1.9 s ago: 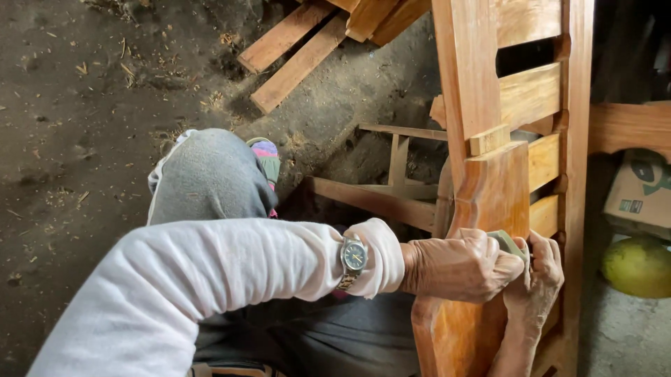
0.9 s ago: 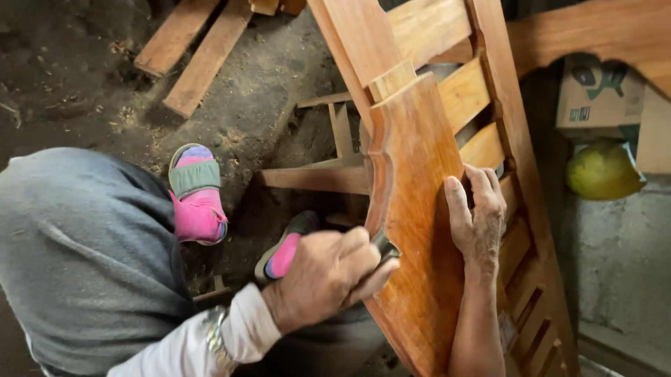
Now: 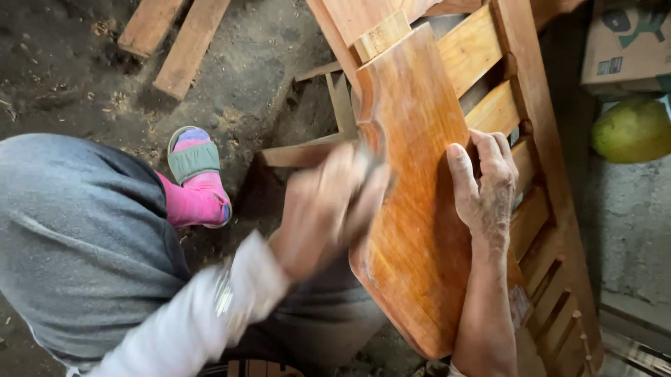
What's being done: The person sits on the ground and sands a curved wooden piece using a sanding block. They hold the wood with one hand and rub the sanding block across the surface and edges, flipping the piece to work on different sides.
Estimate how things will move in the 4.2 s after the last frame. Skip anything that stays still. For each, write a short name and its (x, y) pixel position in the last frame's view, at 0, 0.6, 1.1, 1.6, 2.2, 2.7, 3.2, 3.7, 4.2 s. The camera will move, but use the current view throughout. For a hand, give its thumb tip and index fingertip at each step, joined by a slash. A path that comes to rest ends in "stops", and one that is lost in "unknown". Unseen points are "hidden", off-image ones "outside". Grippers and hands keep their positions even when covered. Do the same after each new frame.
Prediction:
curved wooden board: (421, 194) (421, 193) (419, 195) (422, 186) (419, 184) (427, 180) (426, 169) stops
folded gray sandpaper: (367, 168) (378, 238) (355, 181) (360, 184) (358, 167) (390, 109) (367, 242) (380, 245) (381, 258)
left hand: (383, 182)/(374, 167) (385, 252)/(361, 259) (364, 188)/(340, 197) (375, 201)/(345, 210) (372, 191)/(342, 196) (410, 139)/(375, 131) (380, 263)/(347, 263) (390, 260)/(366, 265) (390, 271)/(362, 274)

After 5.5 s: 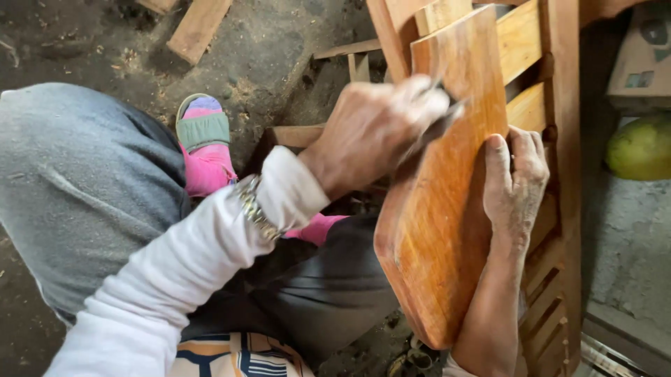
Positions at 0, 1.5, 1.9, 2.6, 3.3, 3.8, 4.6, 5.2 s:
curved wooden board: (456, 176) (455, 174) (455, 173) (453, 169) (454, 176) (451, 183) (466, 192) (537, 225)
folded gray sandpaper: (445, 108) (431, 181) (449, 138) (407, 230) (438, 141) (433, 246) (398, 20) (386, 61)
left hand: (454, 113)/(433, 112) (439, 189)/(415, 193) (455, 133)/(434, 145) (420, 247)/(392, 249) (432, 131)/(425, 147) (437, 261)/(436, 248) (427, 44)/(380, 59) (419, 63)/(368, 109)
right hand: (497, 138)/(496, 135) (497, 140)/(498, 137) (497, 140)/(496, 135) (498, 139)/(498, 139) (496, 140)/(497, 135) (500, 139)/(498, 137) (402, 271)/(432, 246) (570, 323)/(637, 293)

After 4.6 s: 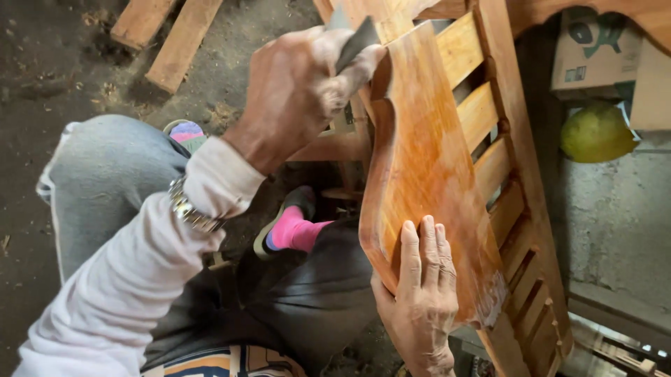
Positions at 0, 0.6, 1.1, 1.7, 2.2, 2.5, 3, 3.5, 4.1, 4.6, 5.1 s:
curved wooden board: (432, 178) (495, 200) (526, 193) (527, 180) (525, 181) (517, 150) (521, 157) (496, 152) (490, 150) (507, 180) (522, 186)
folded gray sandpaper: (354, 38) (347, 70) (419, 23) (454, 12) (484, 53) (633, 186) outside outside outside (665, 157) (583, 128)
left hand: (380, 54)/(343, 70) (373, 69)/(337, 111) (447, 29)/(416, 64) (440, 46)/(429, 64) (508, 74)/(482, 71) (619, 204)/(629, 199) (656, 299)/outside (668, 263)/outside (654, 228)/(660, 204) outside/(632, 155) (577, 160)/(600, 131)
right hand: (386, 256)/(409, 228) (533, 280)/(580, 244) (595, 236)/(609, 194) (580, 249)/(601, 186) (588, 231)/(600, 214) (593, 218)/(608, 204) (618, 270)/(590, 275) (585, 251)/(604, 244) (580, 237)/(612, 227) (577, 220)/(615, 211) (597, 186)/(622, 193)

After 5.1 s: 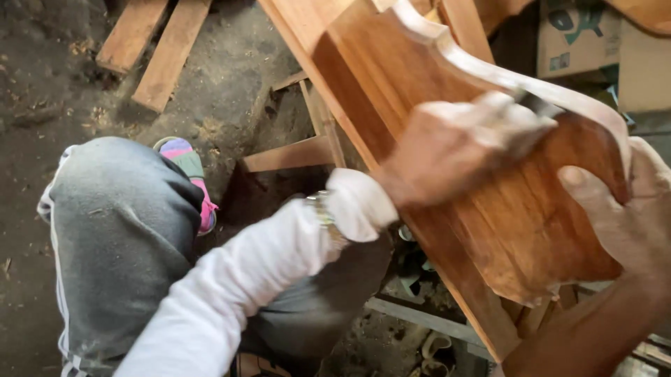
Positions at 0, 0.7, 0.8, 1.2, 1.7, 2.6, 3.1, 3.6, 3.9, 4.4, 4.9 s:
curved wooden board: (493, 173) (488, 155) (489, 157) (492, 154) (493, 162) (480, 140) (489, 138) (494, 176) (495, 206) (481, 209) (457, 167)
folded gray sandpaper: (535, 107) (432, 44) (351, 6) (475, 33) (372, 32) (538, 191) (536, 229) outside (661, 324) (638, 282) (553, 218)
left hand: (533, 140)/(552, 108) (385, 79)/(398, 81) (374, 27)/(359, 17) (486, 55)/(457, 54) (397, 45)/(376, 28) (548, 212)/(486, 212) (543, 272)/(541, 228) (505, 168)/(481, 94) (490, 225)/(451, 156) (477, 231)/(440, 177) (460, 129)/(418, 92)
right hand: (565, 166)/(593, 171) (572, 170)/(605, 166) (569, 168)/(605, 153) (561, 168)/(571, 117) (572, 182)/(593, 153) (531, 214)/(641, 153) (520, 201)/(565, 187) outside (665, 331)/(662, 324) (642, 283)/(623, 281) (546, 226)/(541, 221)

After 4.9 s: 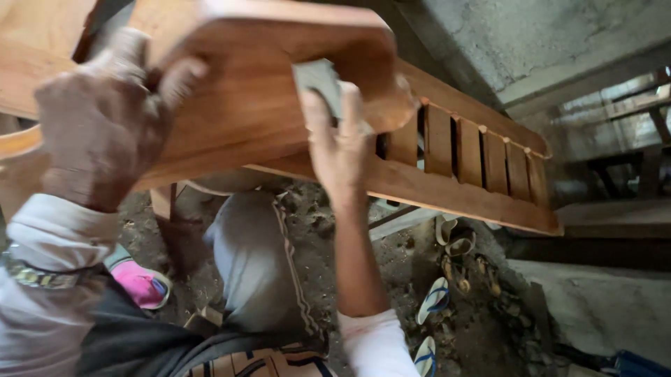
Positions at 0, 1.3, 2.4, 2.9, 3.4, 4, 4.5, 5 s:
curved wooden board: (241, 99) (177, 119) (172, 125) (161, 126) (150, 126) (142, 120) (133, 116) (142, 109)
folded gray sandpaper: (320, 86) (239, 90) (294, 43) (278, 33) (258, 58) (287, 17) (230, 26) (159, 169)
left hand: (201, 69)/(138, 65) (99, 126)/(75, 162) (96, 262)/(110, 253) unknown
right hand: (313, 98)/(323, 94) (242, 106)/(232, 94) (299, 56)/(310, 49) (282, 46)/(276, 18) (259, 68)/(246, 54) (286, 25)/(287, 11) (229, 32)/(215, 23) (173, 163)/(136, 179)

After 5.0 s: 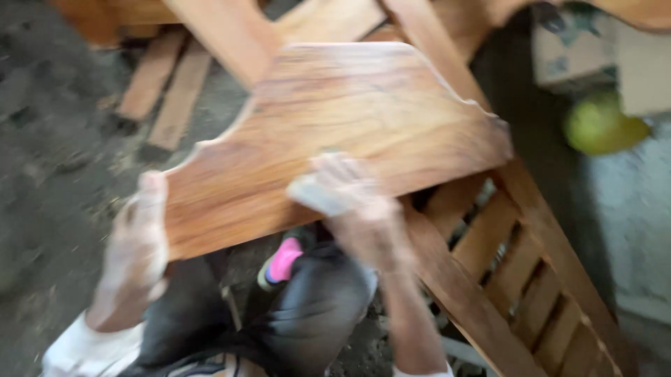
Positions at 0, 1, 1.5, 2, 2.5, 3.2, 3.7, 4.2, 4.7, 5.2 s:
curved wooden board: (335, 136) (314, 133) (306, 132) (308, 137) (278, 140) (260, 140) (257, 138) (266, 135) (259, 134) (280, 130)
folded gray sandpaper: (317, 194) (325, 195) (454, 141) (426, 138) (426, 154) (350, 200) (333, 208) (329, 208) (323, 206) (177, 264)
left hand: (152, 174)/(183, 188) (133, 158)/(186, 172) (133, 161)/(189, 171) (146, 158)/(189, 182) (115, 164)/(179, 145) (99, 168)/(179, 153) (95, 166)/(180, 155) (125, 173)/(177, 151) (89, 167)/(180, 151) (101, 169)/(179, 156)
right hand: (328, 194)/(296, 191) (347, 204)/(308, 190) (453, 151)/(459, 139) (423, 147)/(433, 136) (420, 175)/(435, 159) (347, 205)/(342, 183) (354, 217)/(322, 191) (354, 236)/(322, 189) (333, 214)/(321, 186) (194, 266)/(155, 246)

